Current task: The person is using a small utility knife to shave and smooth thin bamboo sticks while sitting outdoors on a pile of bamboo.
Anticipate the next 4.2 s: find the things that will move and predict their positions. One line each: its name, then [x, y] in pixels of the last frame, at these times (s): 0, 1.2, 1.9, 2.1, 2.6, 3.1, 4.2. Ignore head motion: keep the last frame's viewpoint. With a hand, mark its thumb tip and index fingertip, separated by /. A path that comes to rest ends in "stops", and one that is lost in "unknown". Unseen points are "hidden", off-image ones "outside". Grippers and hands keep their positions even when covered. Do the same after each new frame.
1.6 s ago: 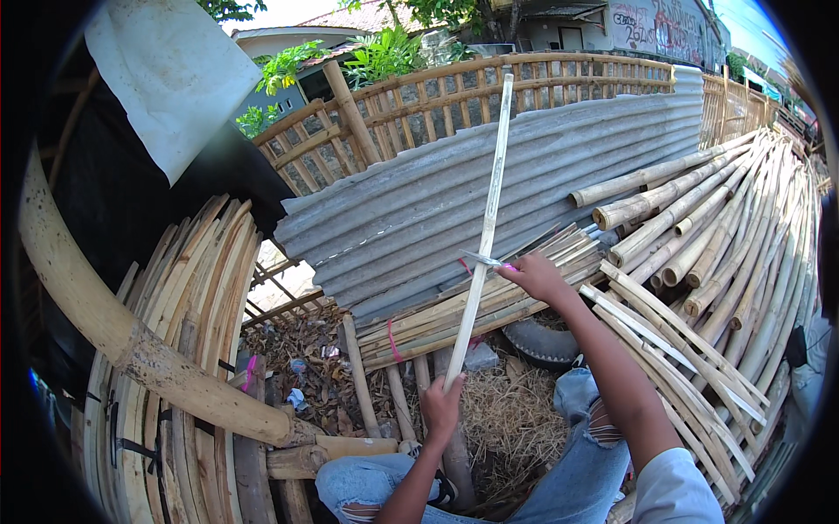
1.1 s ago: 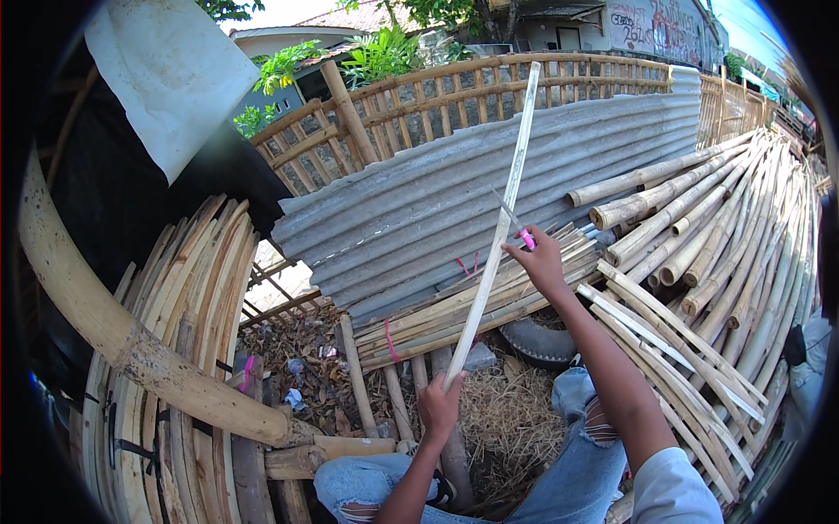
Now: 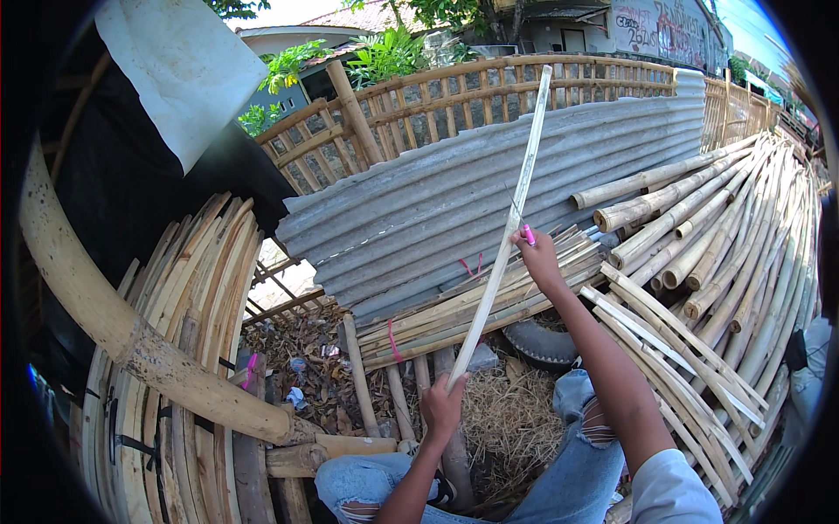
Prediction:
long thin bamboo strip: [509, 236] [510, 224] [472, 223] [445, 227] [428, 246] [419, 253] [430, 250]
pink-handled knife: [524, 229] [532, 230] [493, 251] [477, 263] [470, 258] [466, 271] [465, 271]
left hand: [465, 375]/[453, 387] [467, 376]/[459, 390] [477, 337]/[468, 327] [465, 316]/[469, 317] [455, 337]/[461, 345] [450, 346]/[458, 352] [454, 349]/[458, 350]
right hand: [514, 236]/[514, 242] [517, 236]/[508, 242] [473, 265]/[471, 272] [456, 279]/[454, 278] [445, 276]/[443, 273] [441, 291]/[438, 287] [444, 291]/[445, 293]

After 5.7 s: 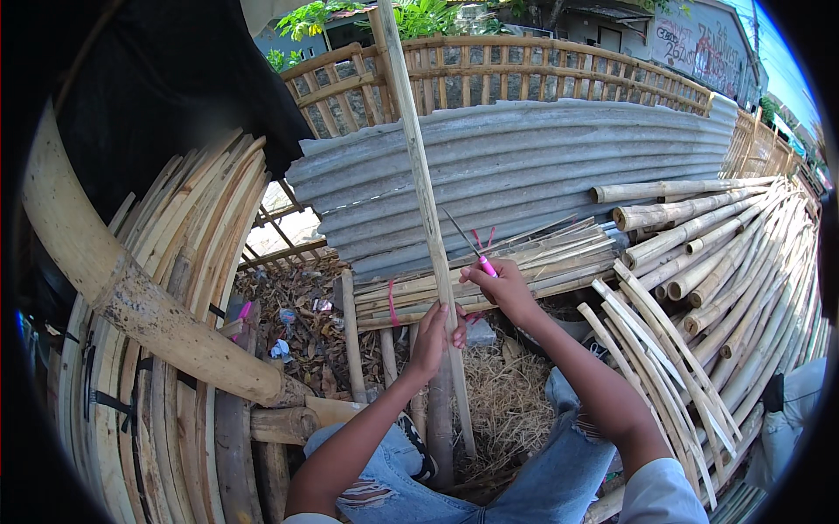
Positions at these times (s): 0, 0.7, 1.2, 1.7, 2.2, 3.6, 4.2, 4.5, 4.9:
long thin bamboo strip: [431, 229] [423, 235] [424, 234] [426, 246] [441, 259] [458, 255] [461, 252] stops
pink-handled knife: [478, 255] [477, 258] [477, 271] [454, 296] [460, 292] [474, 273] [472, 268] [465, 272] [470, 261]
left hand: [442, 303]/[463, 312] [446, 307]/[445, 325] [451, 312]/[448, 327] [454, 308]/[449, 309] [457, 315]/[451, 314] [461, 314]/[453, 333] [451, 314]/[446, 343] unknown
right hand: [465, 272]/[465, 282] [465, 272]/[465, 284] [459, 280]/[463, 290] [458, 306]/[478, 299] [464, 297]/[488, 290] [478, 283]/[499, 280] [476, 284]/[495, 278] [467, 287]/[488, 278] [470, 280]/[493, 274]

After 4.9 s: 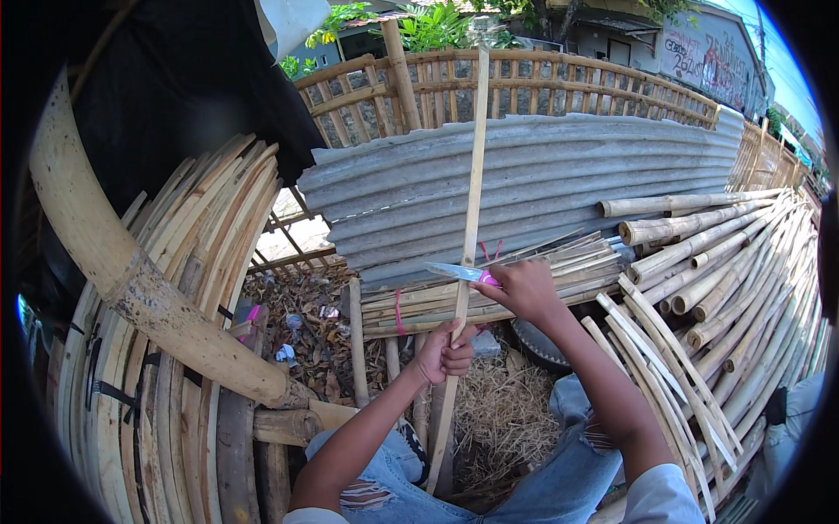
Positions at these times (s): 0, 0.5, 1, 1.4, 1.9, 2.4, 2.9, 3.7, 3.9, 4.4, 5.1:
long thin bamboo strip: [468, 262] [476, 264] [476, 268] [478, 269] [483, 272] [487, 281] [499, 277] [494, 282] [497, 281] [512, 283] [499, 272]
pink-handled knife: [476, 275] [486, 278] [487, 284] [504, 258] [512, 254] [499, 279] [537, 235] [518, 266] [526, 249] [565, 200] [553, 224]
left hand: [455, 321]/[450, 350] [462, 326]/[456, 355] [469, 328]/[464, 351] [474, 328]/[467, 348] [476, 333]/[468, 354] [481, 340]/[473, 360] [486, 345]/[479, 365] [483, 343]/[475, 366] [486, 344]/[478, 368] [493, 350]/[484, 373] [490, 341]/[480, 360]
right hand: [475, 294]/[498, 288] [489, 293]/[510, 289] [490, 287]/[514, 284] [497, 277]/[520, 278] [504, 275]/[524, 275] [507, 280]/[524, 279] [531, 251]/[546, 259] [518, 278]/[535, 278] [526, 252]/[545, 258] [561, 205]/[573, 222] [554, 228]/[549, 253]

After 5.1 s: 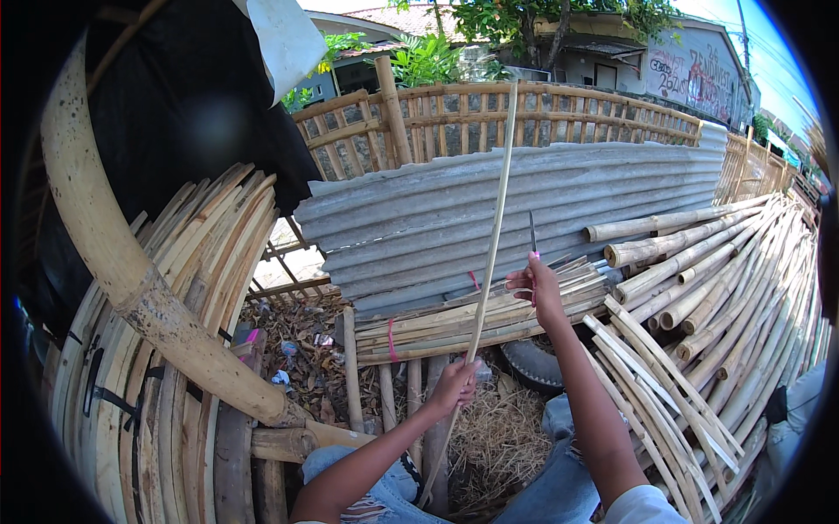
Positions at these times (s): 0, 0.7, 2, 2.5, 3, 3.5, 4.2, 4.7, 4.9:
long thin bamboo strip: [484, 296] [457, 294] [412, 280] [454, 273] [468, 265] [453, 255] [458, 277] [463, 292] [456, 292]
pink-handled knife: [534, 249] [508, 290] [476, 324] [471, 290] [480, 274] [465, 299] [454, 287] [459, 288] [452, 297]
left hand: [477, 361]/[468, 380] [465, 353]/[458, 370] [452, 343]/[450, 340] [468, 356]/[469, 353] [476, 362]/[483, 364] [454, 346]/[473, 348] [466, 355]/[476, 360] [469, 356]/[477, 351] [461, 351]/[470, 349]
right hand: [534, 252]/[530, 277] [507, 282]/[504, 307] [476, 318]/[474, 326] [467, 294]/[459, 296] [472, 285]/[472, 298] [463, 300]/[465, 314] [458, 305]/[458, 318] [462, 306]/[467, 319] [455, 315]/[463, 325]

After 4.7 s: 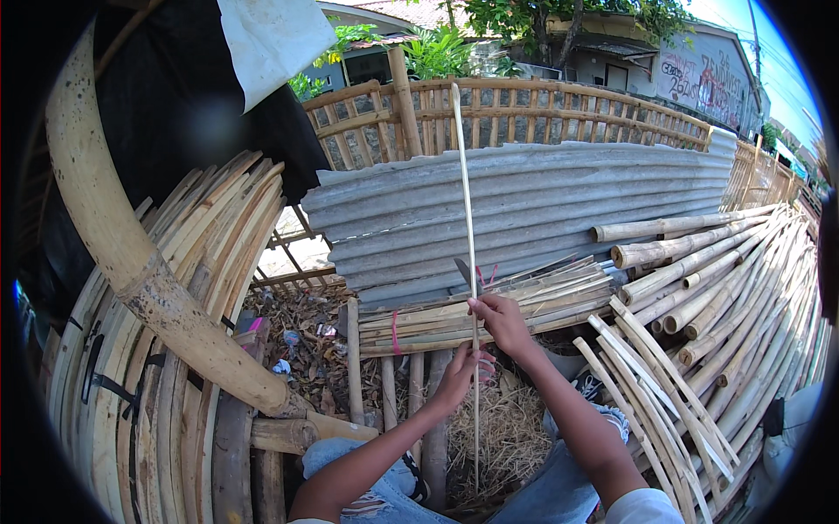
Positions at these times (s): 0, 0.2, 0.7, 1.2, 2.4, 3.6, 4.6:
long thin bamboo strip: [473, 286] [466, 285] [460, 294] [462, 293] hidden [485, 319] [475, 314]
pink-handled knife: [469, 282] [462, 290] [515, 267] [477, 314] [491, 299] [521, 272] [494, 302]
left hand: [476, 351]/[484, 346] [469, 346]/[477, 343] [461, 340]/[466, 345] [459, 340]/[466, 354] unknown
right hand: [472, 300]/[476, 313] [465, 308]/[472, 319] [511, 273]/[508, 279] [477, 316]/[496, 317] [485, 310]/[508, 308] [512, 283]/[532, 285] [490, 310]/[512, 306]

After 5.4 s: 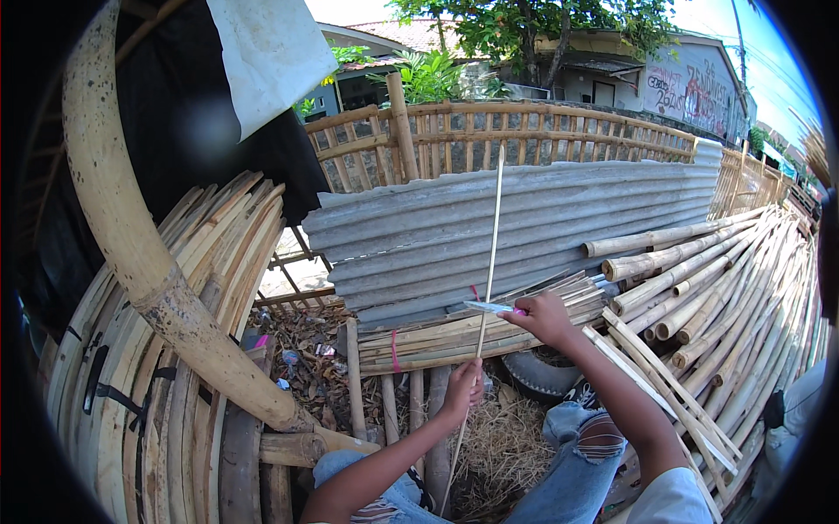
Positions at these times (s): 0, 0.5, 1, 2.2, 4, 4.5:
long thin bamboo strip: [484, 325] [480, 316] [483, 318] [456, 331] [418, 341] [429, 340]
pink-handled knife: [506, 309] [512, 225] [507, 249] [474, 334] [450, 307] [437, 295]
left hand: [478, 361]/[478, 378] [476, 357]/[476, 374] [475, 357]/[478, 376] [470, 361]/[478, 368] [419, 354]/[431, 371] [438, 363]/[442, 381]
right hand: [505, 309]/[526, 311] [506, 231]/[528, 231] [504, 251]/[528, 254] [463, 345]/[481, 347] [443, 318]/[464, 327] [431, 307]/[460, 297]

